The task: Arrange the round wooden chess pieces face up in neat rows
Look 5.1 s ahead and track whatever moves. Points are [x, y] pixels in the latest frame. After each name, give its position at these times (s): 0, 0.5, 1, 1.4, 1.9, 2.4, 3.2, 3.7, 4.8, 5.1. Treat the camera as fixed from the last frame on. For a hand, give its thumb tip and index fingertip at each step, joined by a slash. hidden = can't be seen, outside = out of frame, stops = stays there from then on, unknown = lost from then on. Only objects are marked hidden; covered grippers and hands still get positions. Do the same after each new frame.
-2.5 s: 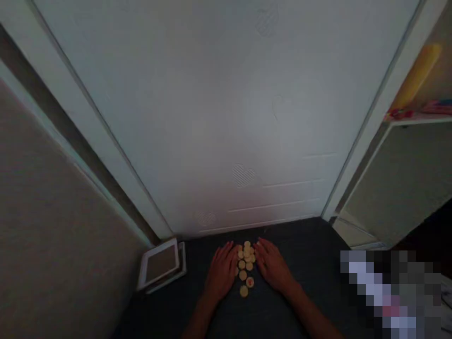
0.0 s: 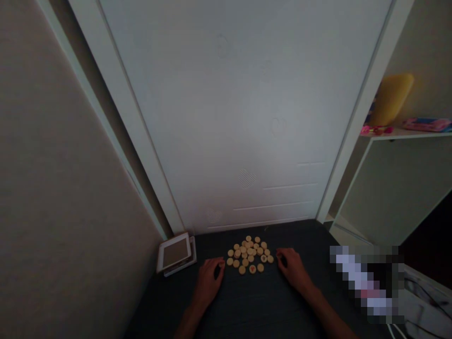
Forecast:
white box lid with brown panel: [174, 252] [174, 252] [174, 252] [174, 252] [174, 252] [174, 252] [174, 252] [174, 252] [174, 249] [182, 246]
left hand: [223, 267]/[226, 262] [238, 257]/[241, 250] [221, 264]/[222, 257] [220, 271]/[222, 263] [219, 271]/[221, 264] [226, 256]/[226, 251] [225, 258]/[225, 255] [225, 259]/[225, 255] [197, 255]/[193, 249] [198, 259]/[200, 254]
right hand: [282, 259]/[277, 255] [265, 254]/[262, 248] [262, 251]/[261, 251] [264, 253]/[263, 251] [280, 256]/[278, 250] [278, 255]/[276, 250] [277, 256]/[275, 252] [278, 256]/[278, 251] stops

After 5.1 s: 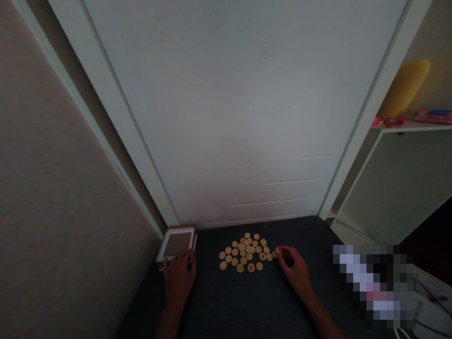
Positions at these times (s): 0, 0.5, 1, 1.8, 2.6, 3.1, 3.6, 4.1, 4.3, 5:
round wooden chess piece: [223, 266] hidden hidden hidden hidden hidden [233, 270] stops
left hand: [193, 258]/[195, 252] [241, 259]/[242, 252] [250, 272]/[253, 268] [237, 272]/[239, 270] [244, 250]/[246, 250] [241, 251]/[242, 245] [233, 275]/[233, 272] stops
right hand: [279, 254]/[279, 250] [276, 250]/[275, 247] [275, 252]/[273, 249] [278, 261]/[276, 261] [278, 257]/[275, 258] [279, 256]/[276, 256] [279, 255]/[276, 255] [272, 249]/[270, 246] [265, 245]/[265, 242] [271, 253]/[271, 249]

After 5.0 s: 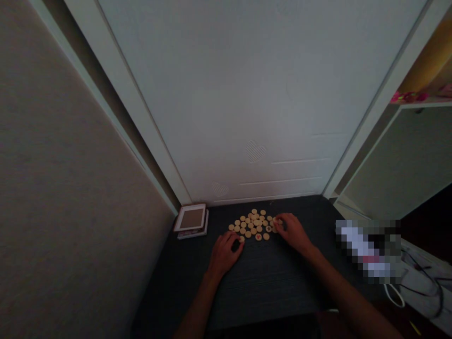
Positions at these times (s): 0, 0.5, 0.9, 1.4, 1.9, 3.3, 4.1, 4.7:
round wooden chess piece: [232, 228] [232, 228] [232, 228] hidden hidden [232, 240] stops
round wooden chess piece: hidden hidden hidden hidden hidden hidden [279, 228] [287, 237]
left hand: [241, 243]/[242, 241] [241, 242]/[243, 239] [241, 243]/[242, 240] [256, 229]/[259, 224] [258, 225]/[259, 224] [231, 246]/[233, 245] [230, 246]/[233, 245] [236, 241]/[240, 237]
right hand: [277, 224]/[276, 221] [280, 244]/[277, 241] [277, 243]/[274, 240] [282, 240]/[277, 237] [283, 237]/[278, 237] [266, 224]/[262, 221] [279, 229]/[276, 225] [290, 245]/[286, 238]

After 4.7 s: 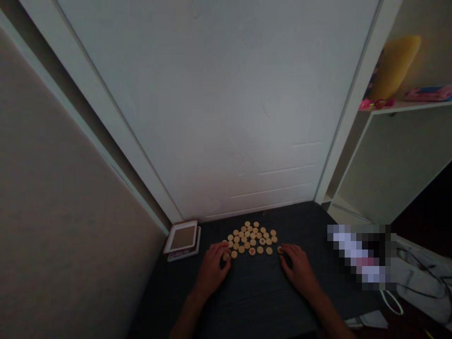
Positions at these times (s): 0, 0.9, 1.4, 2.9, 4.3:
left hand: [228, 258]/[232, 253] [251, 224]/[255, 222] [251, 227]/[256, 220] [246, 263]/[243, 228] [245, 260]/[241, 230]
right hand: [284, 258]/[280, 250] [284, 255]/[281, 248] [284, 255]/[281, 248] [260, 258]/[254, 227] [262, 259]/[257, 228]

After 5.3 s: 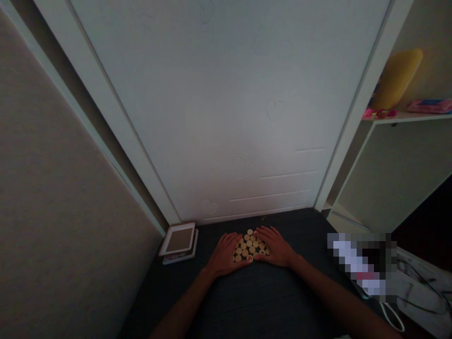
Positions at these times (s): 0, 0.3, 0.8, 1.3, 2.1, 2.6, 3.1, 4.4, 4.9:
left hand: [250, 264]/[245, 237] [235, 271]/[232, 243] [231, 269]/[228, 239] [226, 262]/[221, 240] [226, 249]/[231, 239] [222, 263]/[229, 249] [220, 263]/[225, 250] [229, 258]/[237, 250] [231, 258]/[235, 251]
right hand: [257, 261]/[254, 234] [259, 269]/[253, 248] [253, 286]/[245, 267] [245, 289]/[236, 263] [234, 288]/[228, 265] [234, 287]/[228, 264] [234, 287]/[229, 264] [240, 271]/[238, 260] [239, 271]/[237, 261]

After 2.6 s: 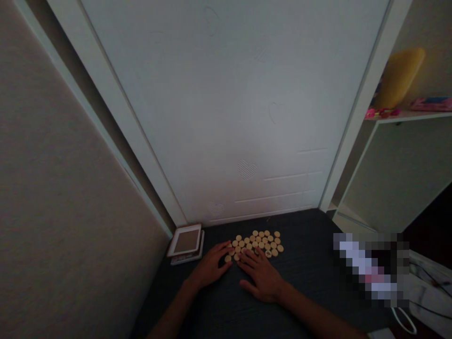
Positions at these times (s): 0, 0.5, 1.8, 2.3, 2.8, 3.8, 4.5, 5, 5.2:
left hand: [229, 263]/[235, 250] [228, 263]/[232, 251] [236, 259]/[243, 251] [238, 259]/[242, 252] [233, 257]/[236, 249] [240, 249]/[245, 239] [236, 251]/[244, 241] [237, 254]/[243, 245] [238, 256]/[245, 250]
right hand: [242, 287]/[236, 264] [242, 287]/[236, 264] [247, 272]/[245, 260] [247, 271]/[244, 261] [247, 271]/[245, 260] [244, 275]/[242, 259] [245, 273]/[242, 255] [248, 267]/[246, 256] [248, 266]/[246, 256]

